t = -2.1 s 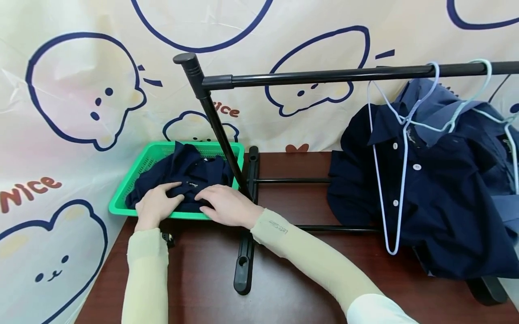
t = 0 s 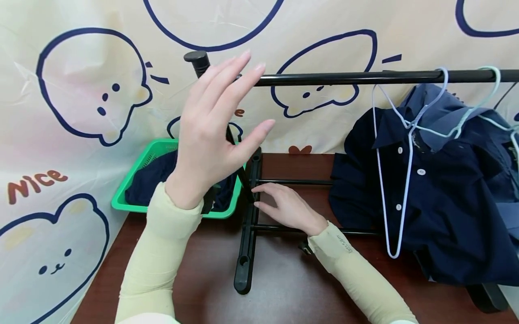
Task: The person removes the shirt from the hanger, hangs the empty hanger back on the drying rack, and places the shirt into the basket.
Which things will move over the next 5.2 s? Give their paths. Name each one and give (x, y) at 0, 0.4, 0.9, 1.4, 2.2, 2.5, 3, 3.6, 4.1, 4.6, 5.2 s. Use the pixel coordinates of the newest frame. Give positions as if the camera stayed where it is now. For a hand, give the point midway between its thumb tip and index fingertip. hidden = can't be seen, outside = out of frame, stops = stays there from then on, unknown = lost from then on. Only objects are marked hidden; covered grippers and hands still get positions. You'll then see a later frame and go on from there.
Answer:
navy shirt with white buttons: (426, 199) (426, 199) (426, 199) (426, 199) (426, 199) (426, 199) (426, 199) (426, 199) (410, 188) (398, 181) (395, 181)
mint green wire hanger: (457, 133) (457, 133) (457, 133) (457, 133) (457, 133) (457, 133) (457, 133) (457, 133) (452, 133) (443, 129) (440, 130)
left hand: (261, 95) (294, 90) (295, 82) (289, 74) stops
right hand: (249, 198) (260, 195) (275, 190) (301, 188) (366, 195) (397, 191) (456, 178) (492, 159) (475, 170) (455, 178) (450, 179)

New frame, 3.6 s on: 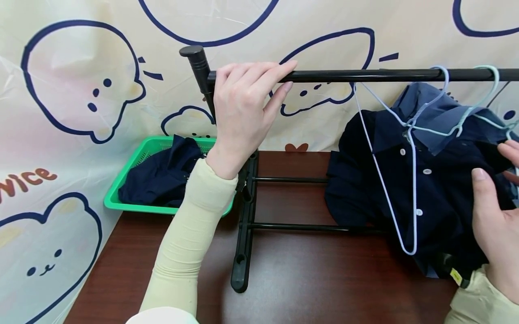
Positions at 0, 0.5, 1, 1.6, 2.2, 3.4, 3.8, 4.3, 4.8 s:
navy shirt with white buttons: (418, 189) (412, 187) (399, 180) (395, 179) (398, 178) hidden (387, 198) (378, 207) (370, 211)
mint green wire hanger: (457, 131) (450, 131) (441, 128) (439, 129) (448, 124) hidden (429, 155) (402, 160) (383, 165)
right hand: (488, 158) (471, 168) (451, 176) (446, 178) (454, 174) unknown

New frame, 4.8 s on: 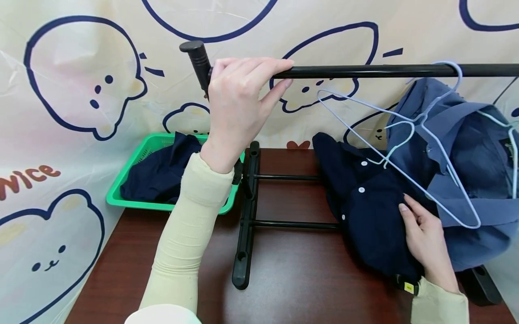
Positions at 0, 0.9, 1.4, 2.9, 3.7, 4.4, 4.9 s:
navy shirt with white buttons: (371, 209) (354, 204) (340, 208) (313, 227) (293, 241) (300, 237) (300, 235)
mint green wire hanger: (384, 163) (350, 176) (332, 180) (316, 194) (281, 205) (291, 195) (292, 192)
right hand: (398, 199) (361, 195) (348, 197) (340, 205) (303, 217) (321, 202) (334, 203)

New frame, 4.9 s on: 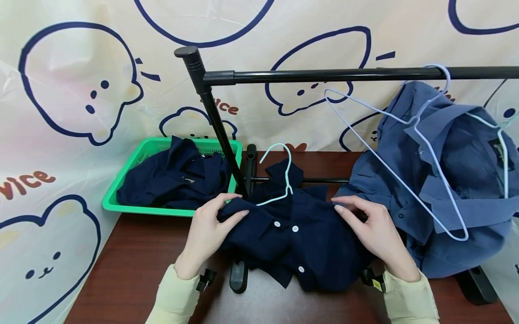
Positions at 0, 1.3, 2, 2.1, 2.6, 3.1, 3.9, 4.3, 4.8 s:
navy shirt with white buttons: (296, 237) (292, 238) (292, 242) (292, 241) (289, 237) (288, 235) (288, 231) (290, 229) (285, 232)
mint green wire hanger: (288, 194) (283, 192) (270, 199) (269, 199) (250, 192) (252, 193) (243, 189) (244, 188) (252, 193)
left hand: (239, 206) (245, 216) (264, 208) (265, 209) (244, 201) (244, 199) (240, 196) (240, 194) (248, 198)
right hand: (329, 205) (326, 207) (314, 213) (315, 213) (337, 206) (341, 206) (346, 204) (344, 202) (323, 207)

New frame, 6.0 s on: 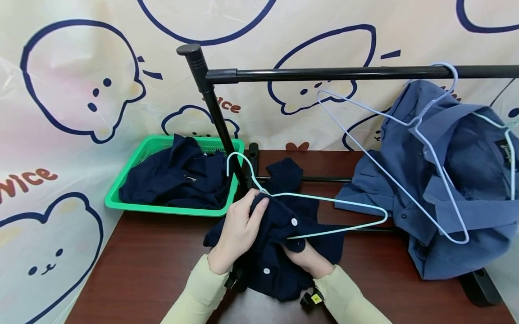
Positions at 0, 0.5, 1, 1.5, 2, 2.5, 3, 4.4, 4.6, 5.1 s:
navy shirt with white buttons: (274, 239) (282, 246) stops
mint green wire hanger: (268, 195) (264, 197) (267, 198) (277, 203) (288, 202) (311, 197) (317, 199) (365, 212) (376, 213) (390, 214)
left hand: (262, 200) (258, 207) (262, 209) (270, 208) (268, 211) (258, 207) (258, 208) (260, 207) (257, 200) (259, 170)
right hand: (269, 223) (306, 221) (343, 204) (329, 218) (342, 215) (363, 212) (359, 211) (368, 195) (382, 197) (394, 197)

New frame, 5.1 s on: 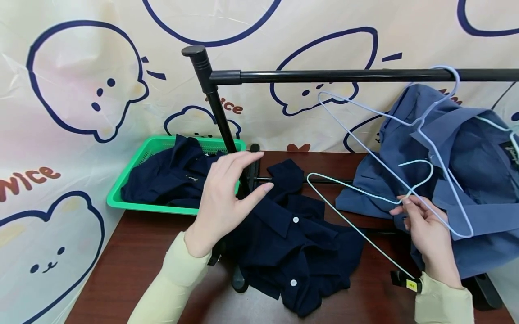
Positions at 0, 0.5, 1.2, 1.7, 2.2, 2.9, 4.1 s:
mint green wire hanger: (391, 216) (391, 215) (391, 209) (401, 205) (410, 209) (420, 205) (458, 145)
left hand: (261, 171) (274, 105) (290, 71) stops
right hand: (395, 199) (395, 198) (393, 194) (404, 192) (415, 199) (426, 198) (482, 125)

